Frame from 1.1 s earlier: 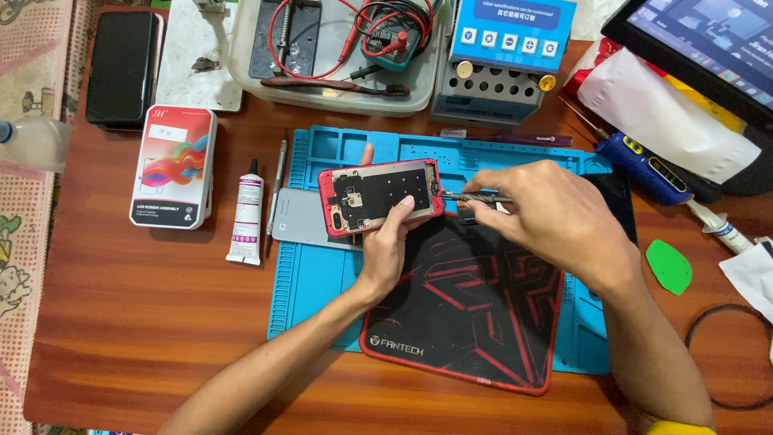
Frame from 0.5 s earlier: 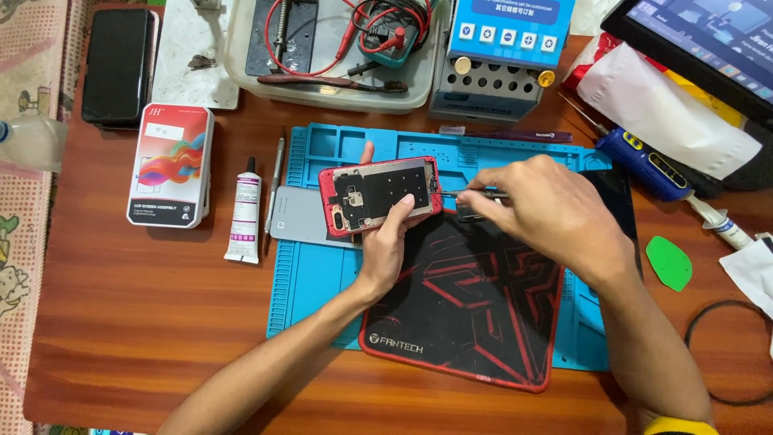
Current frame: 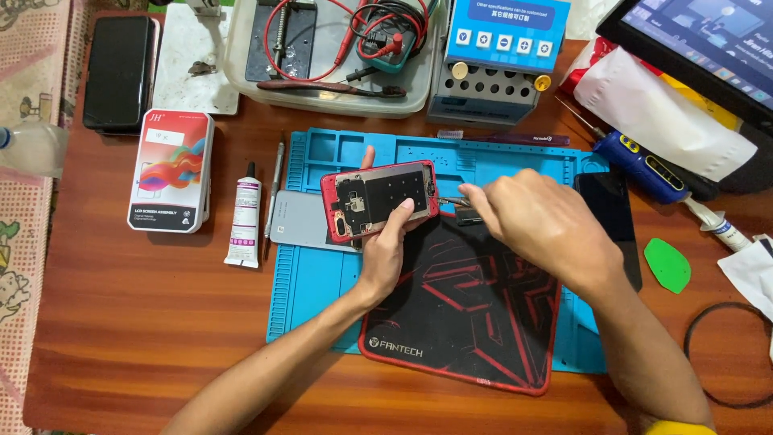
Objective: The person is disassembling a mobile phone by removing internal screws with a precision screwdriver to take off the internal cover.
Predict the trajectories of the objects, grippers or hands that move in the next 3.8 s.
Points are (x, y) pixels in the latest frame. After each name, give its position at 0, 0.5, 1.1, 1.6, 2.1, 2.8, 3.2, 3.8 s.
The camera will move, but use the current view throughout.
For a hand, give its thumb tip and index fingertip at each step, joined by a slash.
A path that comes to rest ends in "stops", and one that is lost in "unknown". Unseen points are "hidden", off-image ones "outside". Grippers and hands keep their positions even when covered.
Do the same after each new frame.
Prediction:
silver precision screwdriver: (466, 203) (481, 206) (482, 205) (489, 189) (488, 196) (488, 207) (484, 213) (482, 212)
left hand: (409, 205)/(390, 171) (409, 202)/(364, 154) (411, 202)/(364, 154) (408, 202)/(364, 156) (405, 192)/(414, 178) (402, 201)/(383, 170) (403, 201)/(392, 174) (404, 201)/(396, 178)
right hand: (459, 200)/(508, 221) (460, 219)/(485, 195) (462, 218)/(487, 191) (484, 205)/(489, 190) (458, 163)/(453, 163) (488, 224)/(489, 200) (468, 227)/(465, 210) (469, 227)/(463, 211)

